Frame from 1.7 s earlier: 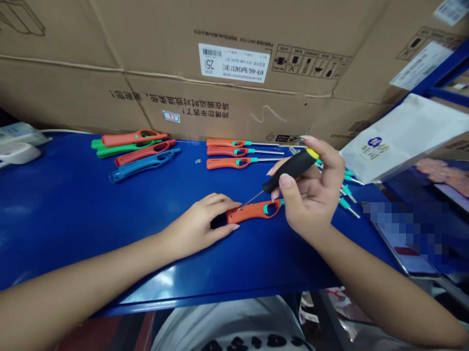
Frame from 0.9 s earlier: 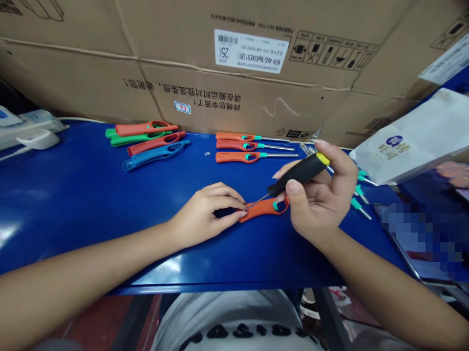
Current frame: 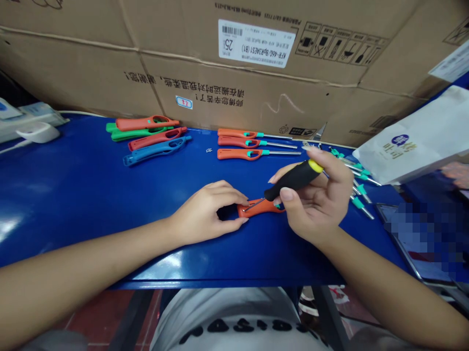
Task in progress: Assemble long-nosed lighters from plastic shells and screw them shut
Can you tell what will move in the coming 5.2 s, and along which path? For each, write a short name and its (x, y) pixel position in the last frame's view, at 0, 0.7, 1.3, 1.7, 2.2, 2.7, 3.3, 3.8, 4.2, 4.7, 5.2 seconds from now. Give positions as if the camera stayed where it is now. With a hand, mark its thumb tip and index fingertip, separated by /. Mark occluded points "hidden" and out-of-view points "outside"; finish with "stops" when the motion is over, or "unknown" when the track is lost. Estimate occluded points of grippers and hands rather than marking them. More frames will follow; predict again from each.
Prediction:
black and yellow screwdriver: (289, 181) (289, 181) (283, 183) (282, 184) (278, 185) (271, 192) (263, 181) (262, 179) (263, 181) (281, 185) (267, 178)
right hand: (279, 195)/(315, 155) (278, 194)/(314, 152) (273, 196)/(306, 158) (271, 198)/(304, 161) (267, 200)/(293, 157) (269, 203)/(274, 165) (252, 196)/(243, 164) (269, 184)/(251, 145) (272, 184)/(253, 161) (269, 183)/(261, 155) (273, 183)/(256, 147)

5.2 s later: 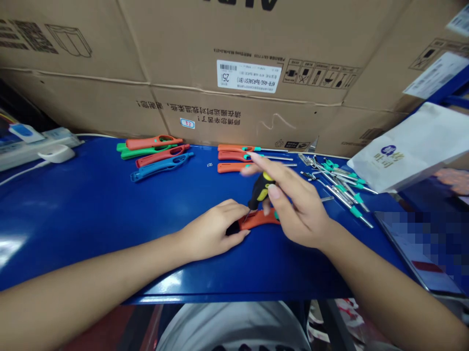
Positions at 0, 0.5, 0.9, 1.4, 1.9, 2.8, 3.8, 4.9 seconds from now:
orange long-nosed lighter: (265, 217) (266, 217) (264, 218) (265, 216) (256, 221) (265, 217) (260, 220) (261, 220)
black and yellow screwdriver: (260, 190) (262, 192) (265, 197) (259, 197) (260, 203) stops
right hand: (266, 195)/(249, 164) (262, 193)/(252, 171) (261, 201)/(252, 178) (268, 199)/(245, 177) (260, 208)/(249, 189) (271, 204)/(248, 182) (257, 208)/(245, 186) (260, 208)/(249, 189)

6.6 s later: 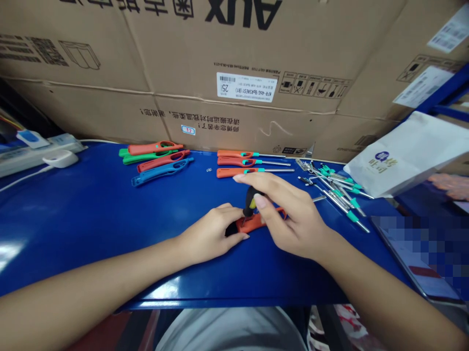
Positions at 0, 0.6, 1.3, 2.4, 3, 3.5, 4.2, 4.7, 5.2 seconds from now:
orange long-nosed lighter: (256, 222) (250, 225) (264, 218) (249, 197) (249, 167) (250, 168) (251, 161) stops
black and yellow screwdriver: (251, 202) (247, 207) (253, 205) (327, 208) (330, 202) stops
left hand: (248, 234)/(251, 227) (249, 233)/(252, 226) (248, 233)/(254, 226) (225, 198)/(229, 192) (233, 171)/(233, 167) (233, 176)/(234, 168) (238, 169)/(241, 164) (241, 165)/(241, 156) (237, 161)/(238, 156)
right hand: (256, 204)/(236, 188) (252, 212)/(229, 191) (237, 217)/(245, 197) (323, 203)/(321, 196) (327, 206)/(321, 200) stops

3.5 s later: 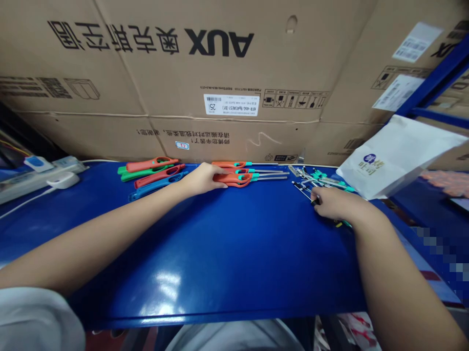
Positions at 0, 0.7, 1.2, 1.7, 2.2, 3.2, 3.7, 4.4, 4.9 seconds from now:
blue plastic lighter shell: (155, 186) (155, 186) (155, 186) (155, 186) hidden hidden hidden (236, 231) (243, 226)
left hand: (226, 186)/(227, 179) (231, 179)/(234, 175) (233, 176)/(234, 167) (230, 172)/(231, 167) (206, 164)/(205, 156) unknown
right hand: (320, 211)/(313, 205) (320, 211)/(313, 205) (320, 211)/(313, 205) (320, 212)/(313, 205) (321, 211)/(314, 205) (263, 206)/(261, 205) (263, 207)/(261, 207) (248, 241)/(247, 224) (257, 236)/(253, 221)

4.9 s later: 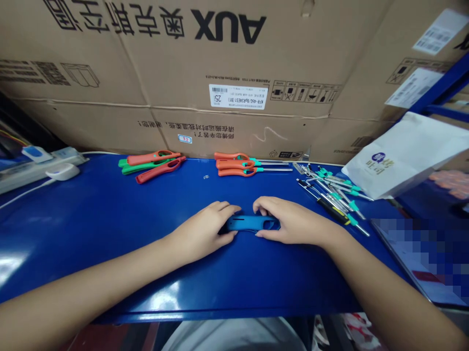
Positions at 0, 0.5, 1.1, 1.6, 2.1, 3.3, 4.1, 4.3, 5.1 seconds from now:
blue plastic lighter shell: (248, 223) (246, 211) (245, 209) (241, 216) (245, 217) (242, 213) stops
left hand: (233, 231)/(242, 215) (235, 222)/(243, 212) (229, 209)/(238, 203) (230, 209)/(235, 203) (228, 226)/(242, 214) (220, 214)/(236, 208) (235, 227)/(245, 212) stops
right hand: (261, 233)/(257, 218) (262, 218)/(253, 211) (266, 212)/(267, 213) (252, 239)/(250, 235) (265, 218)/(259, 214) (282, 188)/(278, 181) (325, 192)/(327, 187) (324, 194)/(330, 192) (329, 180)/(334, 184)

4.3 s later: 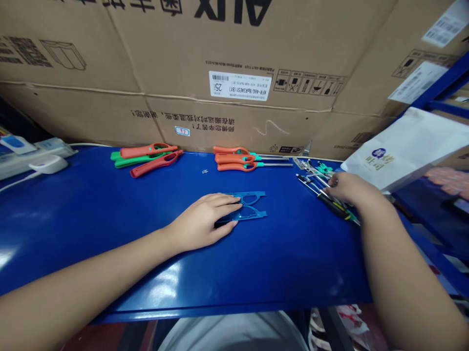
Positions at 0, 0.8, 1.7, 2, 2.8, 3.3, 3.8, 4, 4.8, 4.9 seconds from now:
metal lighter nozzle with wires: hidden (332, 175) (349, 162) (322, 159) (285, 203) (297, 189) (305, 185) (305, 185) (266, 199) (264, 197)
left hand: (236, 223)/(245, 208) (236, 223)/(245, 208) (236, 223)/(244, 207) (236, 223)/(242, 208) (237, 222)/(242, 208) (237, 222)/(243, 207) (237, 221)/(243, 208) (237, 222)/(243, 208) (235, 213)/(231, 200) (233, 210)/(231, 202)
right hand: (324, 190)/(329, 188) (330, 176)/(334, 179) (341, 160)/(350, 170) (315, 158)/(322, 169) (279, 204)/(296, 214) (289, 193)/(296, 193) (302, 187)/(303, 188) (301, 188)/(302, 188) (264, 204)/(261, 201) (265, 202)/(257, 198)

